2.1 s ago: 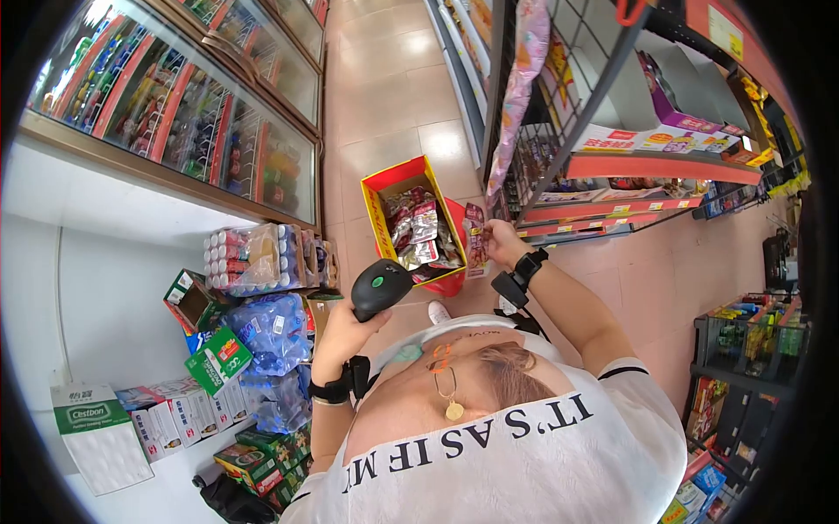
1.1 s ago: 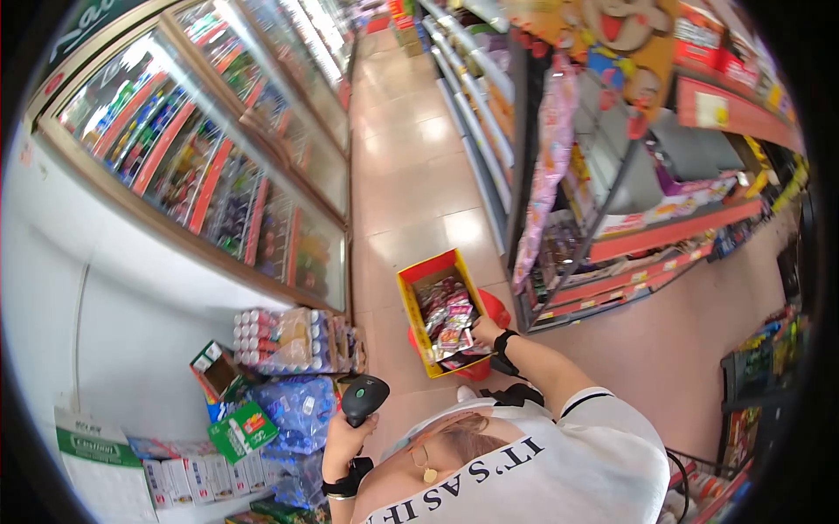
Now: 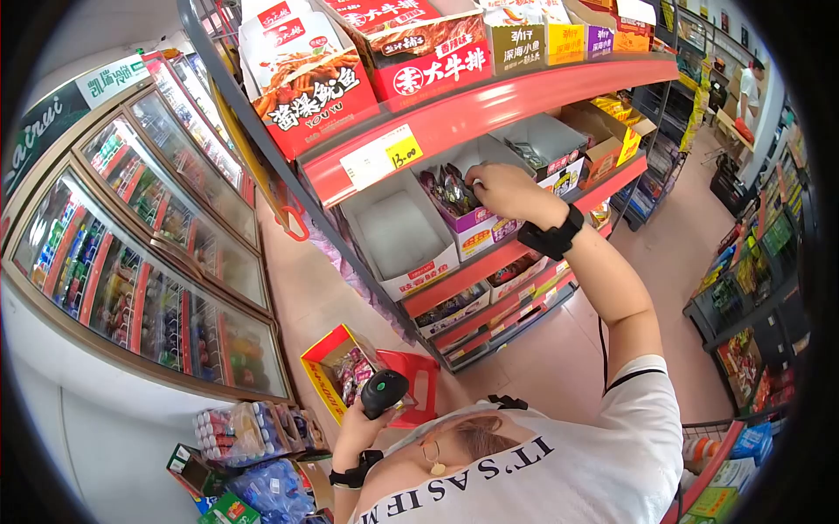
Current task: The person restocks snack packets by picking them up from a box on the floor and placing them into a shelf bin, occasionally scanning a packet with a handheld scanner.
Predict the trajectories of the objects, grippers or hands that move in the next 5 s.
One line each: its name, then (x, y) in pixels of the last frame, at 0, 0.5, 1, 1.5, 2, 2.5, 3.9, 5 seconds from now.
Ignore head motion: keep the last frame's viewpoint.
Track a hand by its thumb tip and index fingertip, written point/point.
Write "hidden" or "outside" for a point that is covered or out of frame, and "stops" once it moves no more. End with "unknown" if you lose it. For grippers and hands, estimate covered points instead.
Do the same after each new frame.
black handheld barcode scanner: (383, 392) (379, 398) (371, 401) (345, 412) (327, 423) (305, 429) (296, 438) (392, 386)
silver and purple snack packet: (455, 189) (470, 174) (513, 216) (406, 352) (355, 373) (329, 383) (353, 402) hidden
left hand: (395, 410)/(388, 404) (392, 417)/(387, 408) (381, 423)/(375, 413) (354, 433)/(349, 424) (334, 443)/(329, 436) (312, 448)/(309, 446) (303, 455)/(300, 452) (402, 406)/(396, 398)
right hand: (474, 184)/(471, 182) (477, 178)/(474, 183) (522, 236)/(514, 206) (405, 369)/(394, 342) (355, 385)/(342, 370) (330, 392)/(320, 380) (380, 384)/(378, 381) (474, 193)/(469, 189)

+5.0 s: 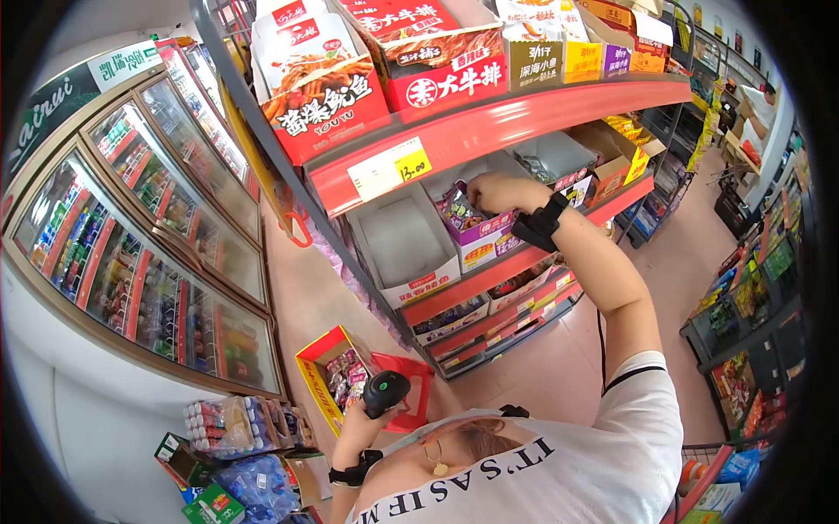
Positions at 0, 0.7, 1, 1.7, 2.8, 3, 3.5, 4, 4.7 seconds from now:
black handheld barcode scanner: (385, 392) (398, 400) (405, 394) (363, 381) (345, 428) (335, 425) (296, 411) (271, 416) (255, 470)
silver and purple snack packet: (460, 204) (510, 172) (529, 230) (420, 369) (361, 384) (345, 383) (297, 380) (275, 388) (341, 386)
left hand: (394, 412)/(388, 404) (410, 421)/(404, 410) (414, 416)/(409, 403) (389, 397)/(376, 383) (362, 445)/(348, 438) (347, 443)/(336, 436) (302, 432)/(296, 421) (277, 435)/(274, 426) (264, 482)/(259, 480)
right hand: (479, 205)/(475, 201) (523, 163)/(516, 151) (559, 220)/(554, 184) (448, 350)/(437, 336) (373, 364)/(371, 377) (361, 366)/(358, 376) (320, 369)/(322, 374) (301, 373)/(303, 377) (353, 381)/(356, 381)

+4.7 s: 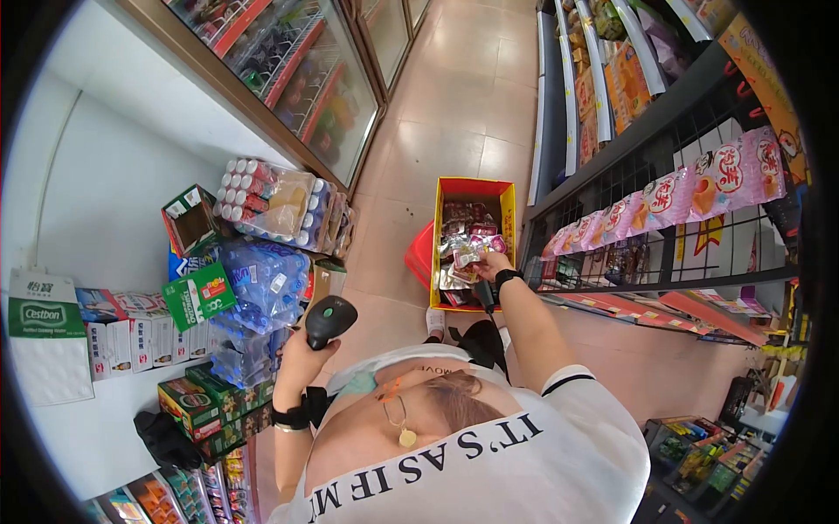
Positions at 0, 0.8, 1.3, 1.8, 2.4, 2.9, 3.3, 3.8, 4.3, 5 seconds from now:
black handheld barcode scanner: (329, 320) (476, 280) (575, 320) (575, 333) (582, 345) (600, 339) (637, 356) (640, 373) (605, 378) (482, 318)
silver and purple snack packet: (476, 254) (518, 282) hidden hidden hidden hidden hidden hidden hidden hidden
silver and purple snack packet: (756, 282) (756, 282) (756, 282) (739, 258) (747, 247) (788, 318) (734, 386) (677, 355) (652, 341) (554, 280)
left hand: (336, 345)/(326, 334) (465, 310)/(460, 293) (569, 347)/(561, 328) (571, 359)/(567, 344) (579, 370)/(574, 355) (593, 365)/(589, 349) (631, 378)/(635, 355) (630, 399)/(636, 374) (593, 405)/(602, 378) (483, 353)/(480, 329)
right hand: (478, 250)/(478, 250) (578, 303)/(575, 298) (778, 313)/(779, 301) (744, 274)/(744, 261) (750, 258)/(748, 256) (789, 329)/(786, 327) (749, 379)/(739, 376) (692, 341)/(682, 348) (665, 325)/(654, 334) (565, 279)/(562, 273)

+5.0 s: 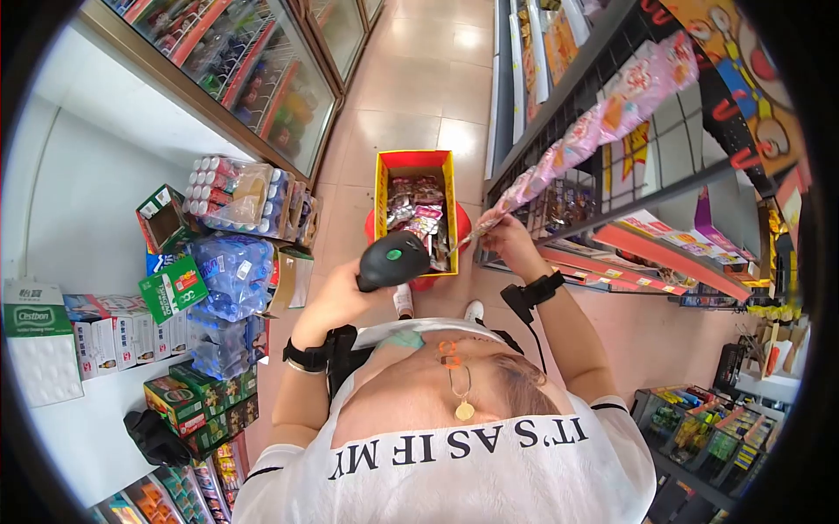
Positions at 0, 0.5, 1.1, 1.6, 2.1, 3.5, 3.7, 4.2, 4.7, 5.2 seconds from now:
black handheld barcode scanner: (392, 261) (277, 259) (286, 255) (449, 235) (524, 260) (539, 282) (549, 283) (571, 314) (544, 330) (480, 304)
silver and purple snack packet: (480, 229) (414, 232) (412, 241) hidden hidden hidden hidden hidden hidden hidden
silver and purple snack packet: (701, 201) (701, 201) (701, 201) (701, 201) (701, 201) (765, 248) (753, 318) (653, 313) (613, 308) (550, 281)
left hand: (395, 294)/(392, 273) (285, 284)/(278, 276) (292, 282)/(286, 272) (446, 266)/(440, 250) (519, 289)/(514, 273) (537, 308)/(536, 294) (543, 311)/(551, 285) (565, 343)/(566, 317) (537, 361)/(544, 320) (476, 339)/(479, 314)
right hand: (489, 226)/(485, 220) (432, 230)/(432, 227) (435, 235)/(434, 231) (554, 263)/(552, 253) (742, 239)/(741, 227) (764, 248)/(763, 239) (753, 303)/(743, 301) (664, 284)/(642, 297) (622, 273)/(599, 289) (558, 247)/(542, 261)

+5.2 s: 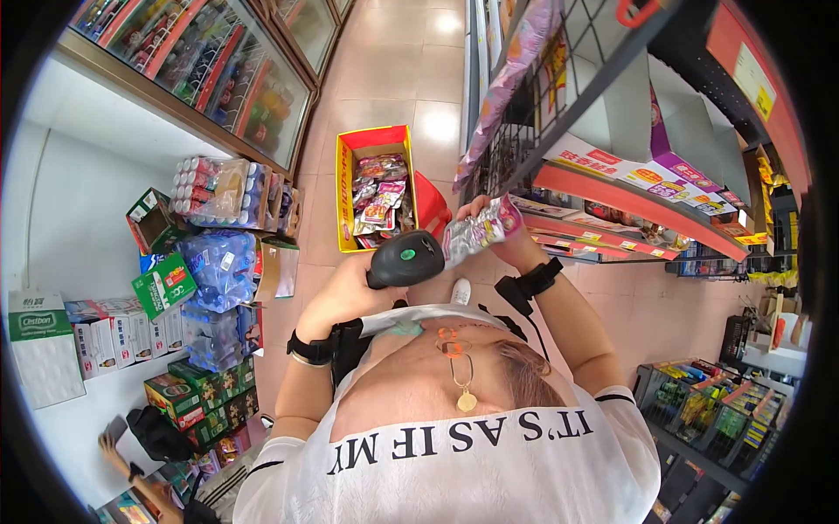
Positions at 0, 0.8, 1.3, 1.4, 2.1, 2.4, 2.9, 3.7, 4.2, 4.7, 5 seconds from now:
black handheld barcode scanner: (406, 259) (301, 242) (418, 229) (447, 231) (499, 236) (482, 236) (489, 234) (496, 223) (474, 260) (440, 250) (398, 236)
silver and purple snack packet: (481, 231) (381, 200) (406, 186) (406, 186) hidden hidden hidden hidden hidden hidden hidden
silver and purple snack packet: (661, 136) (661, 136) (661, 136) (661, 136) (661, 136) (667, 139) (687, 140) (665, 246) (536, 246) (473, 239) (440, 235)
left hand: (403, 296)/(408, 270) (303, 268)/(300, 263) (410, 258)/(407, 239) (436, 258)/(435, 238) (494, 267)/(487, 251) (484, 267)/(476, 254) (490, 264)/(481, 251) (503, 251)/(497, 232) (482, 292)/(471, 269) (445, 281)/(434, 262) (403, 268)/(395, 249)
right hand: (495, 198)/(479, 214) (395, 213)/(400, 206) (532, 232)/(530, 218) (597, 231)/(594, 217) (684, 134)/(681, 114) (670, 124)/(668, 112) (704, 136)/(702, 124) (700, 266)/(712, 264) (568, 241)/(570, 239) (493, 237)/(496, 233) (464, 229)/(460, 225)

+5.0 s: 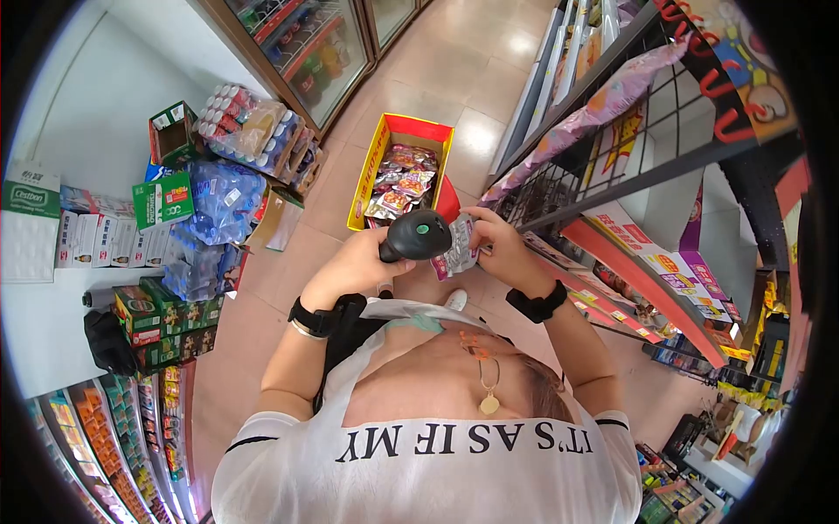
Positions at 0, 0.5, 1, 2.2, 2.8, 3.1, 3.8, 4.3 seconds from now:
black handheld barcode scanner: (417, 236) (315, 195) (259, 204) (495, 253) (476, 266) (472, 274) (479, 275) (505, 281)
silver and purple snack packet: (455, 248) (428, 184) (419, 185) hidden hidden hidden hidden hidden
silver and purple snack packet: (688, 232) (688, 232) (688, 232) (688, 232) (688, 232) (695, 240) (716, 248) (741, 256)
left hand: (412, 269)/(409, 247) (315, 223)/(307, 217) (261, 229)/(256, 226) (481, 282)/(486, 264) (472, 298)/(471, 286) (468, 303)/(466, 292) (476, 304)/(472, 292) (498, 310)/(495, 295)
right hand: (480, 251)/(479, 245) (437, 177)/(443, 178) (423, 190)/(416, 190) (718, 329)/(719, 321) (703, 177)/(709, 176) (707, 173)/(711, 169) (749, 187)/(749, 180) (774, 283)/(771, 266)

